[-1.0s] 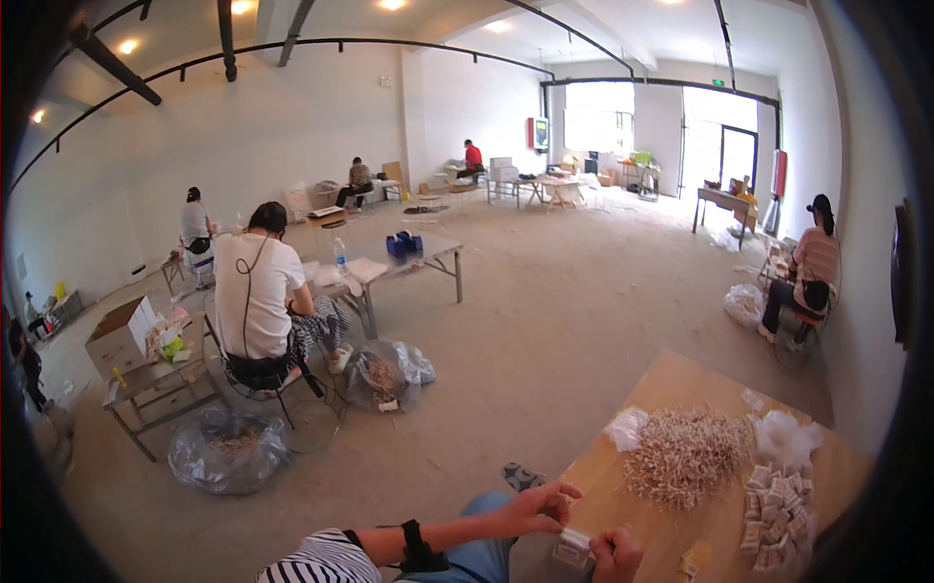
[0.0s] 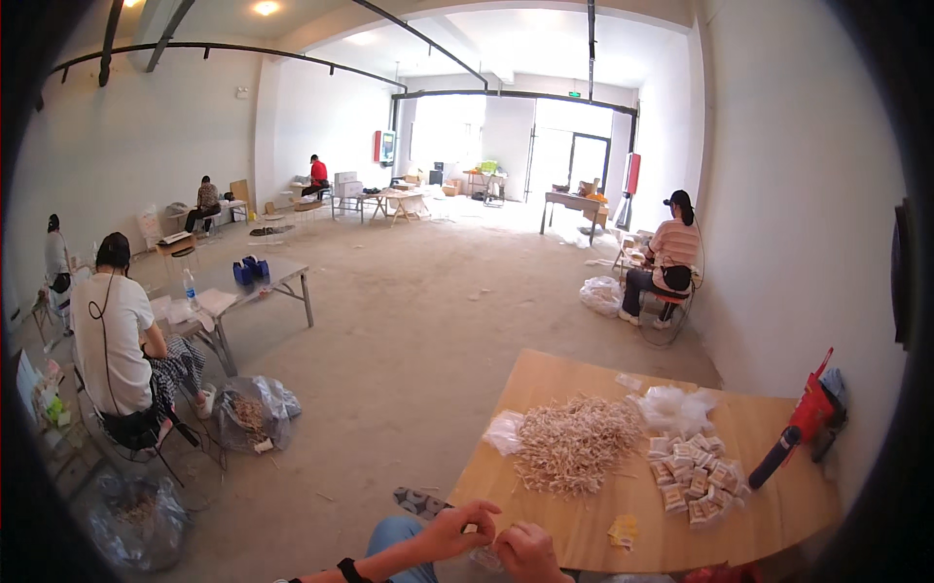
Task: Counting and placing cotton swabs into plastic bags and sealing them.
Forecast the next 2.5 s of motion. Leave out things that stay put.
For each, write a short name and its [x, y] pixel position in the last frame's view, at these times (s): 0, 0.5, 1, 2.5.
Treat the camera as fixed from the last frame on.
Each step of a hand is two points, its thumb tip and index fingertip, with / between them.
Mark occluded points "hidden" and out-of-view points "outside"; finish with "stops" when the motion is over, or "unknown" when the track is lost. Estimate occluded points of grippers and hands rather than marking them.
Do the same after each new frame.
small plastic bag of cotton swabs: [489, 551] [498, 539] [493, 545] [509, 538]
left hand: [488, 538]/[499, 514] [489, 552]/[497, 537] [489, 556]/[498, 541] [492, 530]/[499, 517]
right hand: [496, 545]/[501, 544] [509, 531]/[517, 532] [506, 523]/[508, 530] [528, 523]/[515, 530]

